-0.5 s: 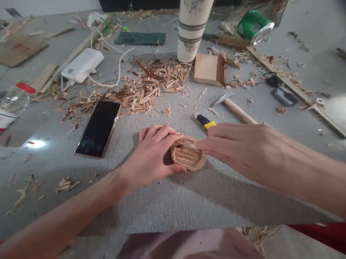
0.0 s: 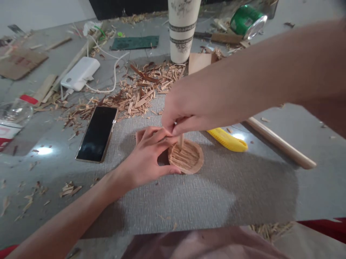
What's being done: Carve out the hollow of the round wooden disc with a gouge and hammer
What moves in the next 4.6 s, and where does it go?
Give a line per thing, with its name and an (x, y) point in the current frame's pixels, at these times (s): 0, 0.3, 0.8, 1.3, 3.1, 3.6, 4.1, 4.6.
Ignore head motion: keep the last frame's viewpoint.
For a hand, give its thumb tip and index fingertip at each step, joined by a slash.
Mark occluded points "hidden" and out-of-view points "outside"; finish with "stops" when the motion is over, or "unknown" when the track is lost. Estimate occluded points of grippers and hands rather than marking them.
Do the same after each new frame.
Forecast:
wooden-handled hammer: (265, 132) (265, 132) (265, 132) (265, 132) outside (283, 110) (229, 100) (229, 100)
wooden-handled carving gouge: (181, 139) (208, 122) (198, 146) (186, 143) (200, 144) (204, 155) (210, 162) (177, 124)
round hollowed wooden disc: (186, 156) (185, 156) (186, 156) (181, 155) (184, 156) (185, 160) (180, 154) (178, 156)
left hand: (180, 171)/(180, 145) (180, 170)/(181, 138) (181, 172)/(181, 139) (190, 171)/(190, 139) (186, 145)/(194, 147) (190, 155)/(197, 153) (185, 173)/(177, 144) (179, 177)/(173, 147)
right hand: (171, 108)/(192, 116) (200, 118)/(206, 122) (207, 148)/(200, 154) (203, 154)/(203, 161) (277, 209)/(264, 216) (275, 117)/(276, 121) (209, 171)/(197, 162) (170, 124)/(177, 131)

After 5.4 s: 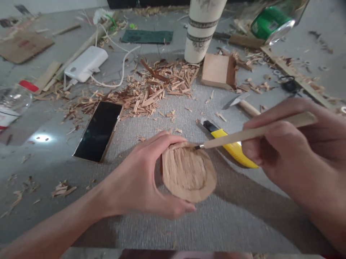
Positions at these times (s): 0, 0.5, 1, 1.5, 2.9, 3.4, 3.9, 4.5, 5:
wooden-handled carving gouge: (251, 133) (245, 145) (234, 148) (225, 151) (202, 155) (206, 150) (205, 153) (202, 155) (208, 151)
round hollowed wooden disc: (189, 173) (181, 178) (171, 157) (172, 157) (160, 151) (161, 152) (161, 151) (160, 154) (159, 154)
left hand: (192, 207)/(190, 145) (205, 235)/(193, 149) (157, 148)/(185, 138) (160, 150)/(180, 136) (168, 158)/(163, 131) (171, 158)/(163, 128) (169, 161)/(162, 128) (166, 162)/(159, 131) (167, 166)/(160, 129)
right hand: (254, 121)/(248, 128) (240, 139)/(245, 141) unknown

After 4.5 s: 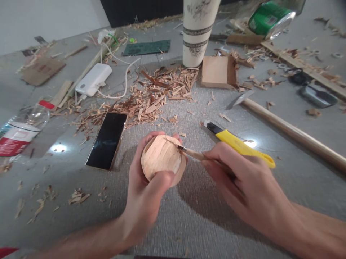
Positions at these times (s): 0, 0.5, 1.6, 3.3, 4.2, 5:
wooden-handled carving gouge: (207, 159) (212, 155) (213, 148) (222, 156) (227, 153) (220, 151)
round hollowed wooden disc: (164, 160) (162, 160) (160, 160) (166, 163) (165, 163) (176, 164)
left hand: (170, 168)/(162, 138) (171, 172)/(162, 136) (170, 171)/(161, 134) (173, 173)/(170, 139) (170, 178)/(170, 136) (171, 157)/(162, 152)
right hand: (206, 164)/(209, 173) (216, 160)/(215, 166) (212, 149)/(219, 163) (220, 160)/(223, 167) (226, 153)/(223, 163) (212, 151)/(214, 150)

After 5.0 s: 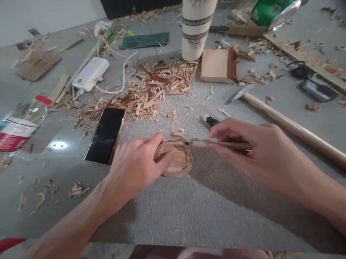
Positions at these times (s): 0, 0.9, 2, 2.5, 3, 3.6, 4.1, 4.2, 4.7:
wooden-handled hammer: (283, 121) (283, 121) (311, 123) (252, 126) (219, 137) (202, 142) stops
wooden-handled carving gouge: (217, 145) (169, 133) (170, 140) (172, 142) (172, 143) (166, 135) (159, 135) stops
left hand: (169, 152)/(160, 147) (172, 147)/(174, 147) (172, 153)/(177, 152) (174, 155)/(175, 155) (173, 153)/(175, 157) (175, 141)/(170, 152) (167, 131)/(161, 141) (166, 131)/(160, 134) (165, 134)/(154, 121)
right hand: (210, 145)/(212, 145) (252, 106)/(242, 99) (338, 138)/outside unknown

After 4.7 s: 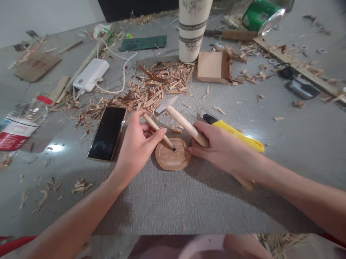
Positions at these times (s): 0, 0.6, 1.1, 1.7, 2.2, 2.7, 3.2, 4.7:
wooden-handled hammer: (199, 137) (200, 139) (199, 137) (202, 131) (193, 132) (193, 132) (199, 132) (194, 132)
wooden-handled carving gouge: (159, 132) (160, 134) (162, 134) (166, 146) (165, 146) (165, 147) (153, 139) hidden
round hollowed wooden disc: (173, 154) (173, 154) (173, 154) (181, 150) (181, 149) (181, 150) (181, 151) (178, 148)
left hand: (166, 130)/(155, 118) (161, 129)/(155, 115) (161, 128)/(154, 118) (159, 139)/(153, 146) (160, 138)/(156, 140) (162, 143)/(156, 148) (150, 136)/(148, 137) (168, 150)/(167, 139)
right hand: (190, 148)/(198, 144) (188, 148)/(199, 143) (188, 147)/(198, 143) (194, 137)/(204, 136) (197, 138)/(195, 140) (195, 137)/(195, 139) (197, 138)/(202, 139) (195, 140)/(193, 138)

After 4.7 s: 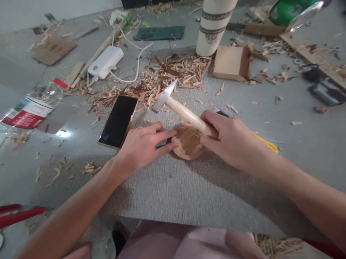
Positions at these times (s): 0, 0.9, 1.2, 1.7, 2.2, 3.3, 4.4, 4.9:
wooden-handled hammer: (205, 128) (229, 121) (214, 130) (212, 129) (213, 131) (211, 133) (206, 133) (206, 134)
wooden-handled carving gouge: hidden (163, 141) (162, 135) (177, 120) (177, 124) (171, 126) stops
left hand: (177, 143)/(176, 132) (170, 142)/(177, 139) (167, 137)/(166, 134) (182, 112)/(183, 122) (183, 118)/(178, 126) (178, 120)/(173, 128) (178, 120)/(171, 129) (177, 118)/(171, 127)
right hand: (205, 136)/(204, 134) (208, 131)/(217, 129) (200, 141)/(212, 137) (202, 139)/(209, 137) (204, 143)/(210, 139) (197, 150)/(204, 135) (197, 151)/(193, 132) (193, 149)/(194, 134)

